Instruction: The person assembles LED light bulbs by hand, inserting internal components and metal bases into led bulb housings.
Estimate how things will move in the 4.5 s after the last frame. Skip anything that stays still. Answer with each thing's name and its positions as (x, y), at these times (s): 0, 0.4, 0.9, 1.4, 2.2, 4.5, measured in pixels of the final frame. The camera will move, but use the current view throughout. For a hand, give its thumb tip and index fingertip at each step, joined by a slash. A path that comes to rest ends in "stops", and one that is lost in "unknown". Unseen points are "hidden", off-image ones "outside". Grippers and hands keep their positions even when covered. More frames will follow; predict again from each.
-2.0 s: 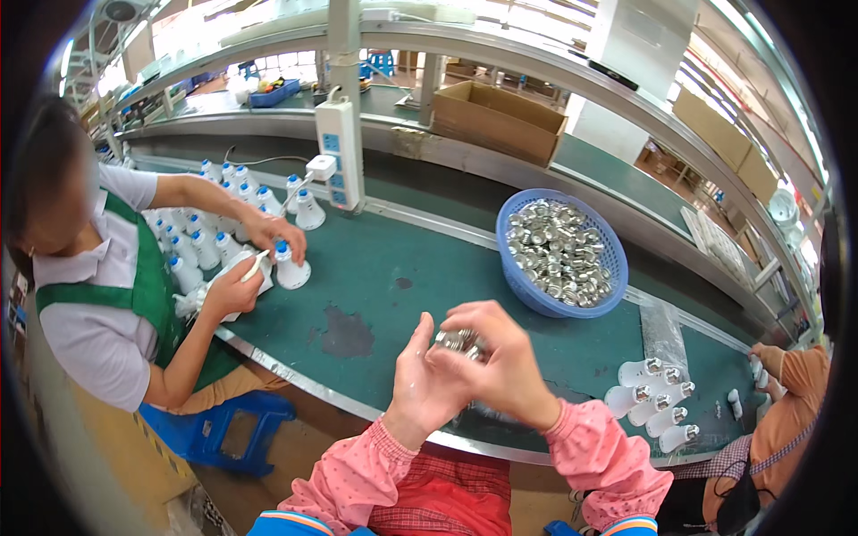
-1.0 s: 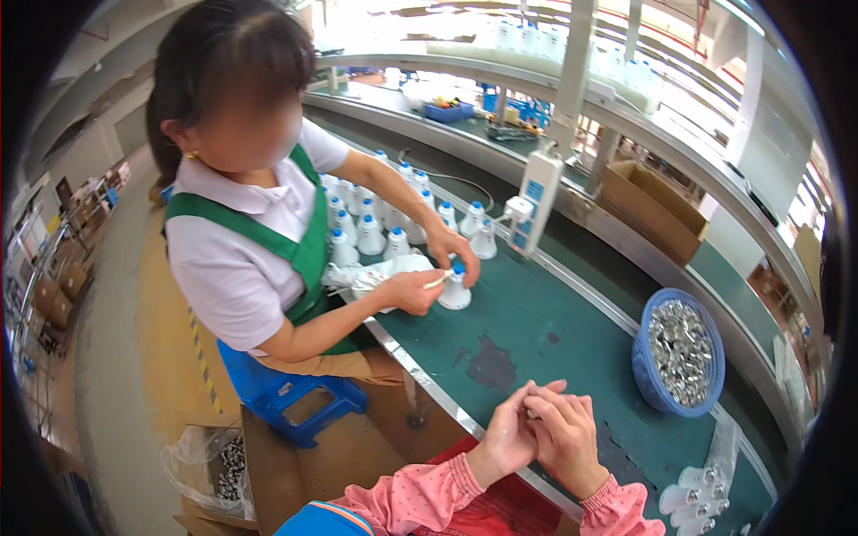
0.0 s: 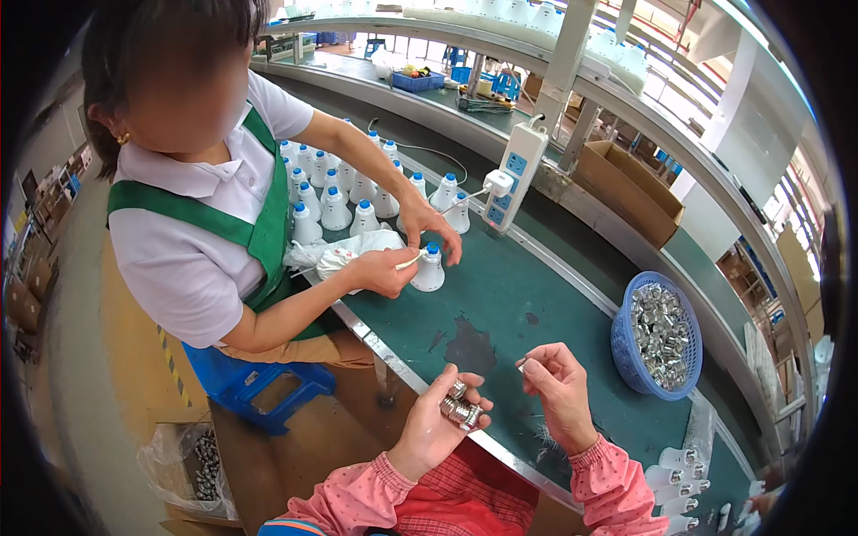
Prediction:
handful of metal screw bases: (460, 406) (455, 400) (452, 400) (449, 399) (444, 396) (451, 401)
silver metal screw base: (521, 363) (511, 372) (516, 380) (520, 391) (533, 289) (575, 310)
right hand: (529, 364)/(527, 352) (518, 368)/(509, 359) (518, 380)/(514, 369) (522, 394)/(520, 380) (533, 301)/(533, 277) (500, 342)/(504, 320)

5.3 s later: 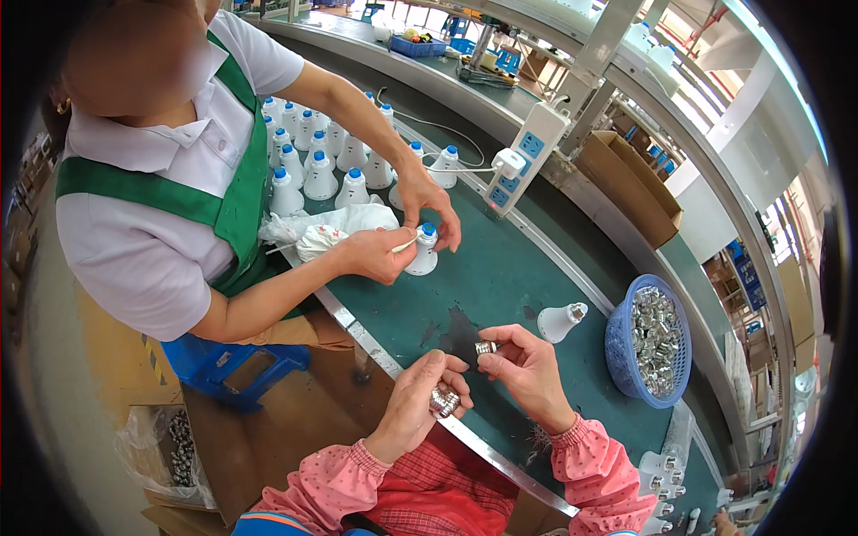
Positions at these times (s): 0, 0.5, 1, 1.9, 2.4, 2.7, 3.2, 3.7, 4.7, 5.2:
handful of metal screw bases: (444, 401) (444, 403) (442, 402) (444, 399) (482, 382) (477, 393) (487, 405) (498, 417) stops
silver metal screw base: (578, 312) (578, 312) (578, 312) (578, 312) (578, 310) (586, 340) (597, 388) stops
silver metal screw base: (485, 348) (489, 320) (509, 268) (504, 291) (564, 380) stops
white LED bulb housing: (559, 322) (559, 322) (559, 322) (559, 322) (562, 323) (557, 351) (578, 394) stops
white LED bulb housing: (422, 252) (422, 252) (422, 252) (490, 308) (542, 386) stops
thin short metal wire: hidden hidden hidden hidden hidden hidden hidden (571, 425) (575, 459) (569, 464)
left hand: (431, 350)/(461, 366) (432, 354)/(462, 368) (432, 353)/(462, 368) (442, 367)/(459, 366) (505, 378)/(508, 366) (500, 392)/(504, 379) (503, 420)/(517, 399) (521, 450)/(540, 440) (563, 458)/(572, 454) (558, 466)/(562, 462)
right hand: (482, 357)/(483, 335) (485, 325)/(485, 304) (508, 277)/(508, 256) (489, 305)/(498, 286) (564, 322)/(578, 301) (562, 348)/(565, 332) (644, 383)/(646, 380) (582, 431)/(585, 424) (576, 467)/(586, 463) (572, 468)/(579, 466)

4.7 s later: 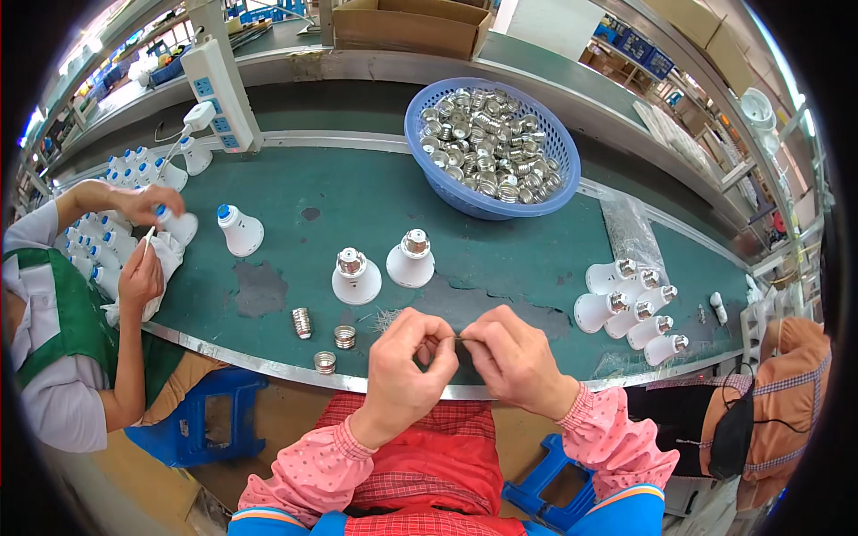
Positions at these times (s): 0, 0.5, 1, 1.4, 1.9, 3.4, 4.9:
silver metal screw base: (416, 243) (416, 243) (416, 243) (416, 243) (416, 243) (416, 243) (486, 315)
white LED bulb housing: (412, 260) (412, 260) (412, 260) (412, 260) (412, 260) (412, 260) (477, 323)
thin short metal wire: (457, 338) (454, 347) (453, 355) (448, 361) (454, 367) (483, 358) (537, 336)
left hand: (444, 342)/(447, 335) (444, 354)/(443, 350) (445, 363)/(439, 351) (440, 367)/(439, 362) (449, 369)/(448, 369) (476, 359)/(484, 362) (481, 323)/(473, 287)
right hand: (469, 345)/(473, 337) (462, 349)/(467, 345) (465, 359)/(467, 355) (464, 364)/(462, 359) (468, 370)/(469, 364) (489, 364)/(490, 356) (534, 341)/(535, 345)

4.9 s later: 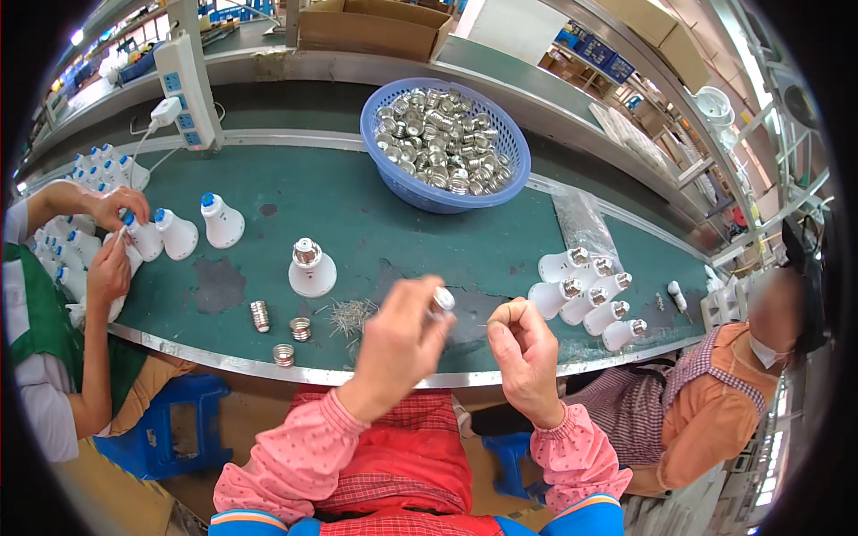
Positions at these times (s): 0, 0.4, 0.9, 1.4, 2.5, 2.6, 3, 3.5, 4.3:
silver metal screw base: (441, 301) (465, 331) (465, 332) (467, 332) (467, 332) (466, 332) (468, 331) (459, 330) (459, 330)
white LED bulb housing: (433, 311) (452, 342) (450, 343) (452, 343) (449, 343) (449, 343) (449, 343) (434, 335) (434, 335)
thin short metal wire: (493, 322) (478, 326) (477, 327) (481, 325) (477, 327) (477, 327) (479, 325) (469, 340) (466, 355)
left hand: (437, 311)/(428, 275) (468, 350)/(464, 312) (472, 351)/(463, 310) (473, 351)/(464, 313) (474, 351)/(464, 313) (475, 351)/(464, 313) (471, 352)/(465, 313) (458, 354)/(454, 333) (454, 362)/(457, 358)
right hand: (491, 326)/(492, 330) (486, 330)/(491, 325) (486, 331)/(489, 320) (489, 330)/(491, 324) (488, 329)/(488, 321) (489, 329)/(489, 321) (487, 327)/(489, 322) (480, 334)/(480, 335) (470, 358)/(475, 354)

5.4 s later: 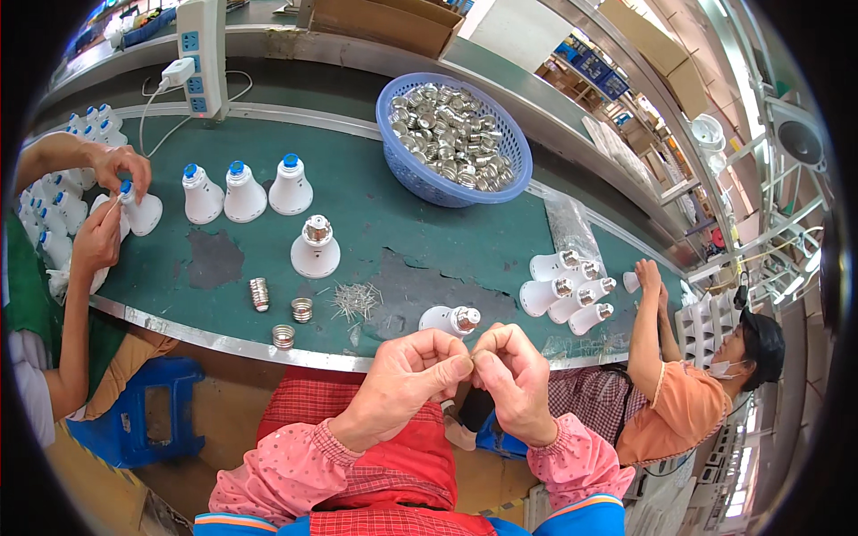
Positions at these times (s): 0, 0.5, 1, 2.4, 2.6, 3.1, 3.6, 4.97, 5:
thin short metal wire: (472, 356) (485, 313) (481, 315) (481, 314) (474, 310) stops
left hand: (468, 361)/(466, 354) (463, 342)/(456, 293) (465, 345)/(461, 302) (462, 345)/(460, 306) stops
right hand: (479, 356)/(478, 355) (489, 311)/(491, 312) (488, 318)/(493, 315) (487, 312)/(482, 310) (482, 304)/(476, 305) (476, 309)/(473, 307) (471, 308)/(471, 307) (474, 307)/(467, 303) (478, 306)/(469, 304)

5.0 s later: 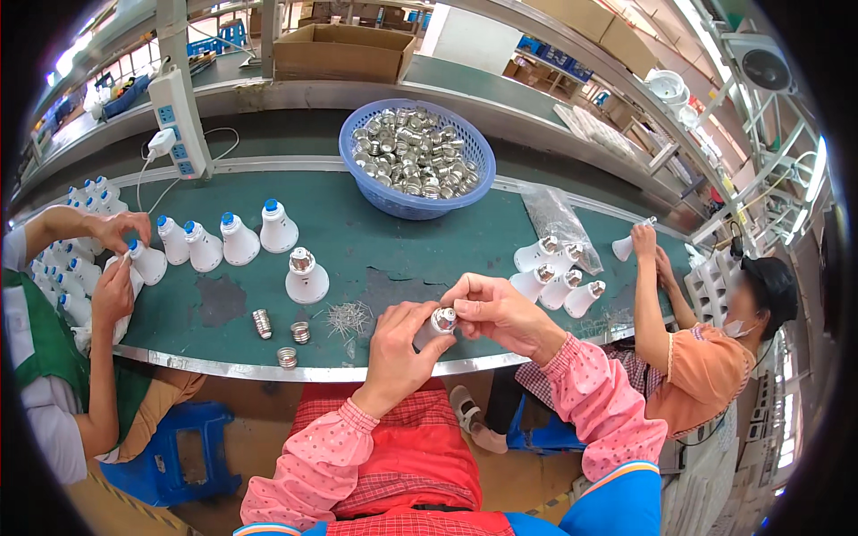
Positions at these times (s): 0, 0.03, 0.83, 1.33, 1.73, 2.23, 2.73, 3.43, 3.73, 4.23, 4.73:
silver metal screw base: (444, 319) (443, 319) (531, 302) stops
white LED bulb housing: (430, 331) (430, 331) (513, 312) stops
thin short metal wire: hidden hidden hidden hidden (406, 340) (407, 356) (394, 357) (404, 365) (419, 361) (401, 368) (399, 365)
left hand: (449, 340)/(438, 308) (450, 340)/(439, 308) (487, 355)/(482, 324) (387, 396)/(383, 387) (395, 349)/(403, 344) (402, 360)/(400, 359) (390, 362)/(387, 360) (399, 367)/(393, 365) (392, 374)/(387, 368) (398, 378)/(394, 370) (390, 371)/(384, 365)
right hand: (453, 306)/(448, 304) (456, 305)/(450, 304) (511, 333)/(508, 326) (394, 344)/(393, 337) (412, 336)/(405, 330) (420, 358)/(417, 350) (407, 361)/(404, 351) (417, 364)/(414, 358) (432, 365)/(428, 355) (414, 371)/(409, 362) (421, 372)/(418, 364)

